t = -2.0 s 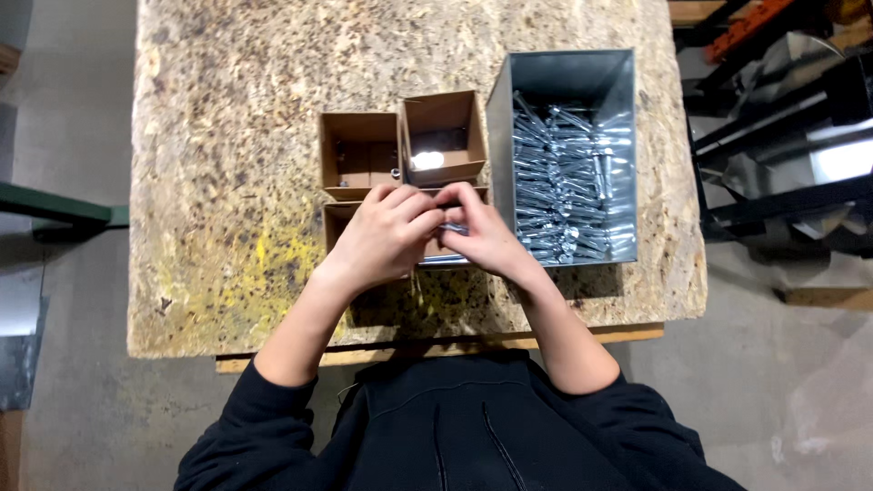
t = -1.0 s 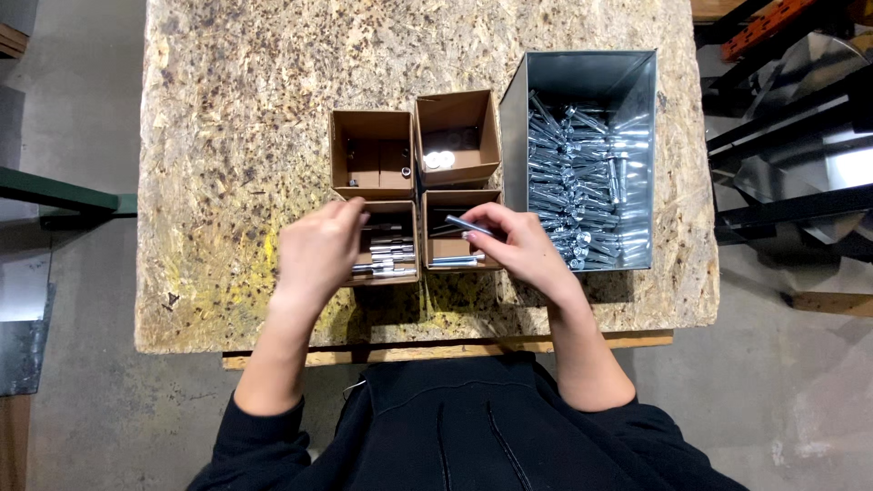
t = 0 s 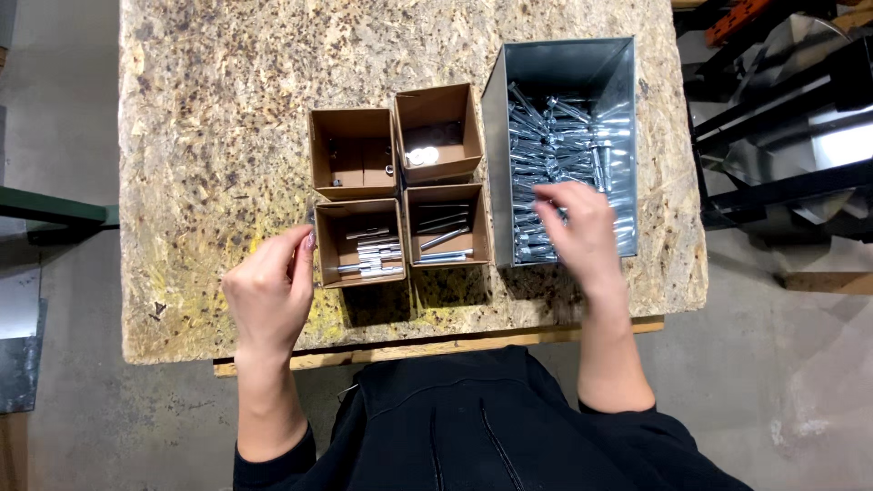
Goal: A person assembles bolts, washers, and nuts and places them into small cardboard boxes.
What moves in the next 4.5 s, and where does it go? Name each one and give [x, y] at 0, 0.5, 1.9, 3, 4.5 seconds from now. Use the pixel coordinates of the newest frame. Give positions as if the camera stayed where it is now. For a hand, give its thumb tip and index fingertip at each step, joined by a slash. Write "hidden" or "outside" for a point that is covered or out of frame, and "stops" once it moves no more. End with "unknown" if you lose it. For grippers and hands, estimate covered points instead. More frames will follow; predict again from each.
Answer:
silver threaded bolt: hidden [540, 232] [430, 183] [385, 185] [401, 169]
silver metal sleeve: hidden [540, 232] [431, 183] [386, 185] [402, 168]
flat silver washer: hidden hidden [417, 179] [378, 183] hidden
small hex nut: hidden hidden [409, 180] [371, 179] hidden
left hand: [306, 236]/[314, 229] [422, 260]/[428, 254] [403, 171]/[394, 188] [363, 162]/[362, 172] [379, 142]/[364, 184]
right hand: [531, 207]/[529, 193] [541, 242]/[533, 230] [433, 189]/[421, 179] [385, 182]/[371, 179] [394, 178]/[390, 164]

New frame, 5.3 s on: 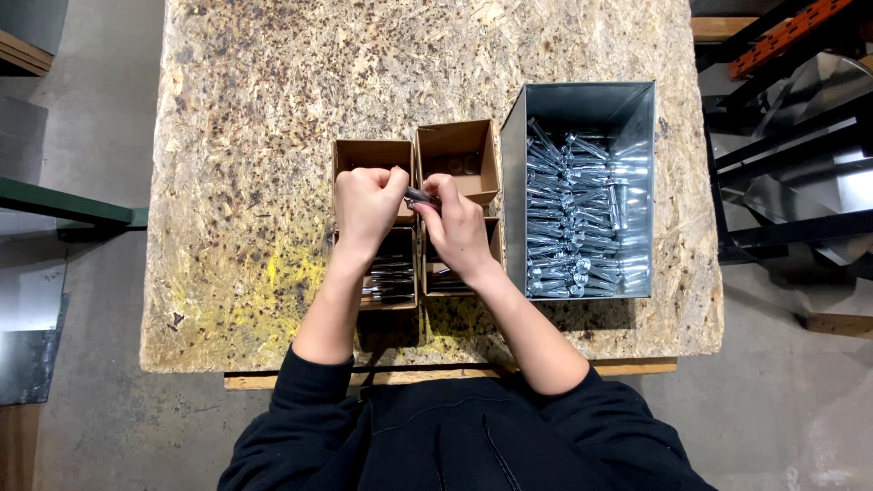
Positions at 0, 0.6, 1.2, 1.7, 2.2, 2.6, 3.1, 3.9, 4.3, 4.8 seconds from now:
silver threaded bolt: [423, 199] [405, 185] [426, 172] [514, 181] [452, 228] [481, 236] [487, 251] [457, 281] [457, 281] hidden
silver metal sleeve: [424, 199] [406, 187] [427, 172] [513, 180] [432, 224] [378, 253] [380, 253] [380, 253] hidden hidden
flat silver washer: hidden [396, 181] [415, 168] [447, 187] hidden hidden hidden hidden hidden hidden
left hand: [399, 171]/[388, 210] [385, 155]/[386, 190] [416, 172]/[419, 153] [452, 167]/[454, 150] [426, 224]/[430, 221] [355, 266]/[356, 260] [361, 248]/[356, 241] [334, 263]/[336, 260] [411, 273]/[414, 265] [501, 280]/[504, 276]
right hand: [416, 204]/[424, 191] [399, 185]/[394, 181] [424, 175]/[414, 167] [507, 186]/[506, 168] [442, 238]/[435, 206] [480, 240]/[472, 227] [492, 255]/[482, 242] [469, 276]/[469, 271] [580, 248]/[574, 237] [529, 237]/[529, 222]

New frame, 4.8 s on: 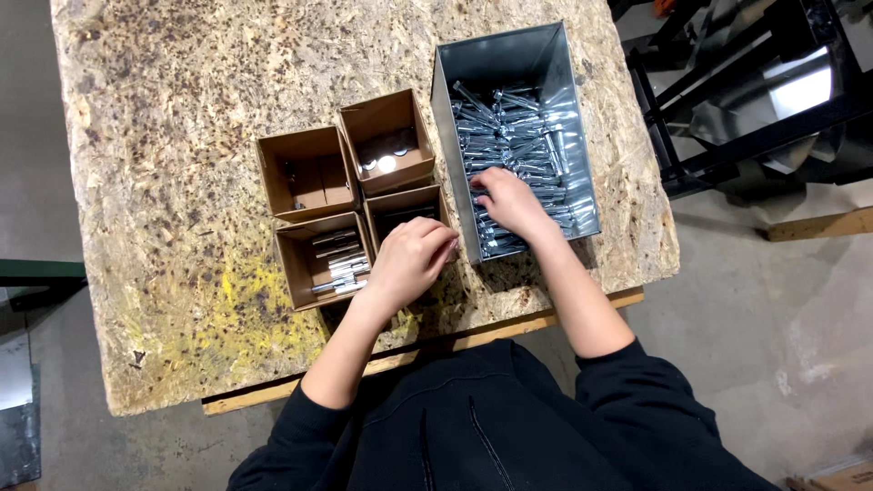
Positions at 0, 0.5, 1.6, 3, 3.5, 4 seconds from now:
silver threaded bolt: [480, 191] [519, 166] [373, 247] stops
silver metal sleeve: [480, 191] [519, 166] [373, 247] stops
flat silver washer: hidden [509, 161] [351, 248] [354, 248] [353, 247] hidden
small hex nut: hidden [508, 159] [350, 246] [352, 248] [351, 247] hidden
left hand: [451, 244]/[453, 241] [440, 230]/[444, 225] [348, 245]/[348, 249] [350, 245]/[343, 241] [347, 236]/[340, 252] [342, 222]/[329, 266]
right hand: [477, 201]/[475, 186] [508, 180]/[504, 169] [368, 255]/[359, 247] [372, 254]/[362, 251] [362, 256]/[356, 249] [363, 255]/[364, 241]

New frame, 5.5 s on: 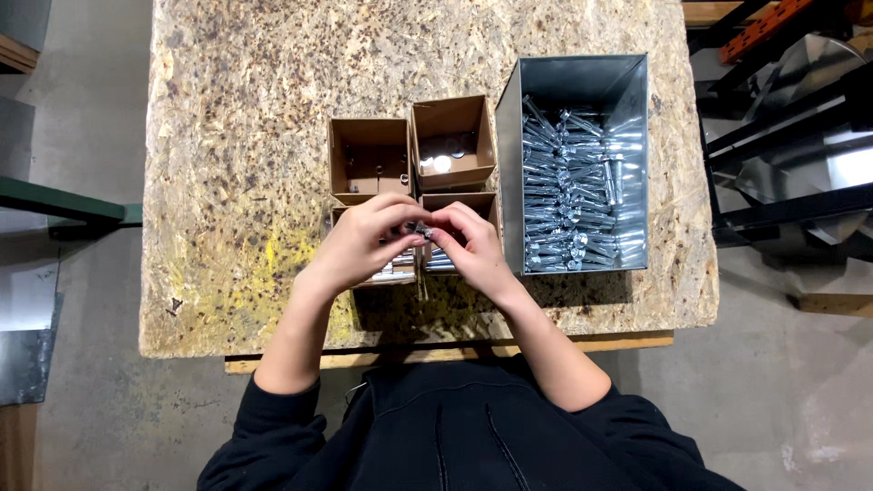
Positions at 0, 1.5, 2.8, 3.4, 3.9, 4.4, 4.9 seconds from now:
silver threaded bolt: [431, 233] [459, 223] [449, 232] hidden hidden hidden hidden
silver metal sleeve: [431, 233] [380, 231] [379, 227] hidden hidden hidden hidden
flat silver washer: [421, 229] [468, 160] stops
left hand: [423, 245]/[431, 215] [367, 242]/[362, 238] [350, 246]/[349, 238] [372, 245]/[373, 240] [365, 249]/[365, 245] [368, 247]/[371, 243] [501, 262]/[507, 256]
right hand: [430, 230]/[423, 220] [465, 226]/[456, 219] [461, 236]/[457, 216] [468, 235]/[466, 228] [445, 230]/[443, 232] [550, 198]/[541, 186] [586, 226]/[586, 211]

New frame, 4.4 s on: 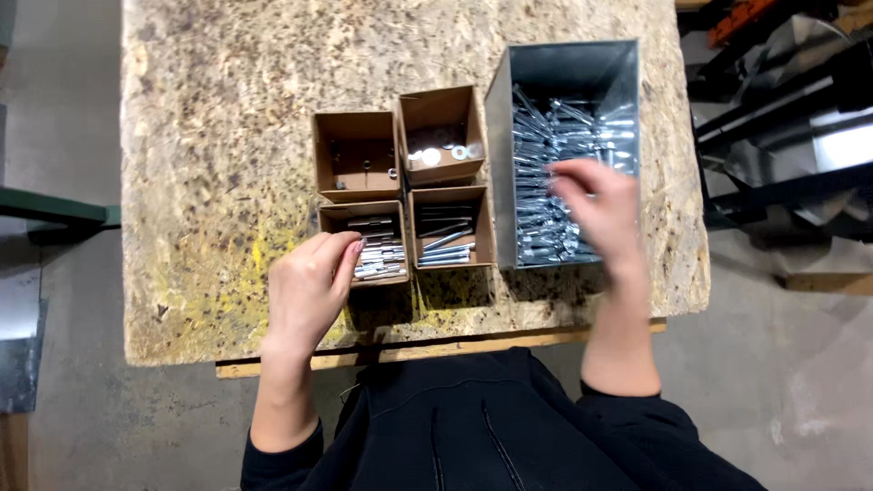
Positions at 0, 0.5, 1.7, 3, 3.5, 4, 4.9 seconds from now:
silver threaded bolt: hidden [587, 208] [484, 214] [401, 171] [402, 160] stops
silver metal sleeve: hidden [587, 208] [485, 214] [401, 171] [402, 160] stops
flat silver washer: hidden hidden [475, 212] [383, 167] [384, 152] [388, 151] [392, 155]
small hex nut: hidden hidden [470, 211] [379, 166] [380, 147] stops
left hand: [358, 246]/[361, 242] [495, 257]/[501, 250] [467, 213]/[466, 200] [376, 148]/[368, 161] [375, 137]/[372, 139] [376, 137]/[377, 142] [381, 142]/[389, 134]
right hand: [543, 191]/[534, 178] [579, 217]/[579, 202] [484, 216]/[478, 205] [389, 176]/[384, 162] [389, 163]/[386, 150] [391, 165]/[388, 150] [394, 167]/[394, 151]

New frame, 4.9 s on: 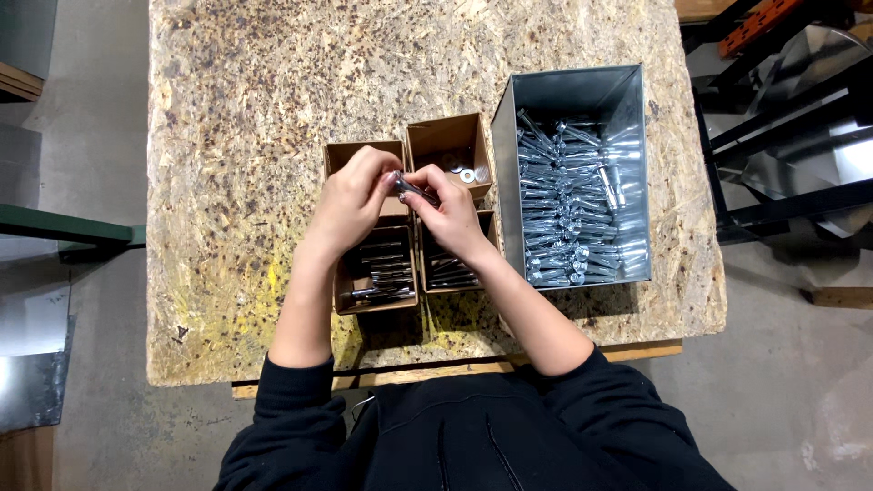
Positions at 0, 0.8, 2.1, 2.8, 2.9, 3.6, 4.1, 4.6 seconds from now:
silver threaded bolt: [416, 191] [473, 186] [506, 188] [447, 228] [451, 227] [465, 227] [448, 253] hidden
silver metal sleeve: [416, 191] [473, 185] [504, 186] [363, 250] [373, 261] [384, 261] hidden hidden
flat silver washer: [401, 183] [460, 173] [443, 168] hidden hidden hidden hidden hidden
left hand: [390, 172]/[398, 164] [352, 153]/[339, 156] [434, 169]/[430, 151] [345, 265]/[343, 261] [351, 271]/[349, 272] [364, 257]/[366, 252] [348, 263]/[346, 252] [348, 267]/[345, 256]
right hand: [403, 194]/[404, 179] [461, 187]/[463, 169] [496, 195]/[493, 168] [450, 240]/[439, 221] [456, 233]/[444, 219] [474, 239]/[458, 221] [461, 265]/[451, 255] [453, 254]/[452, 252]

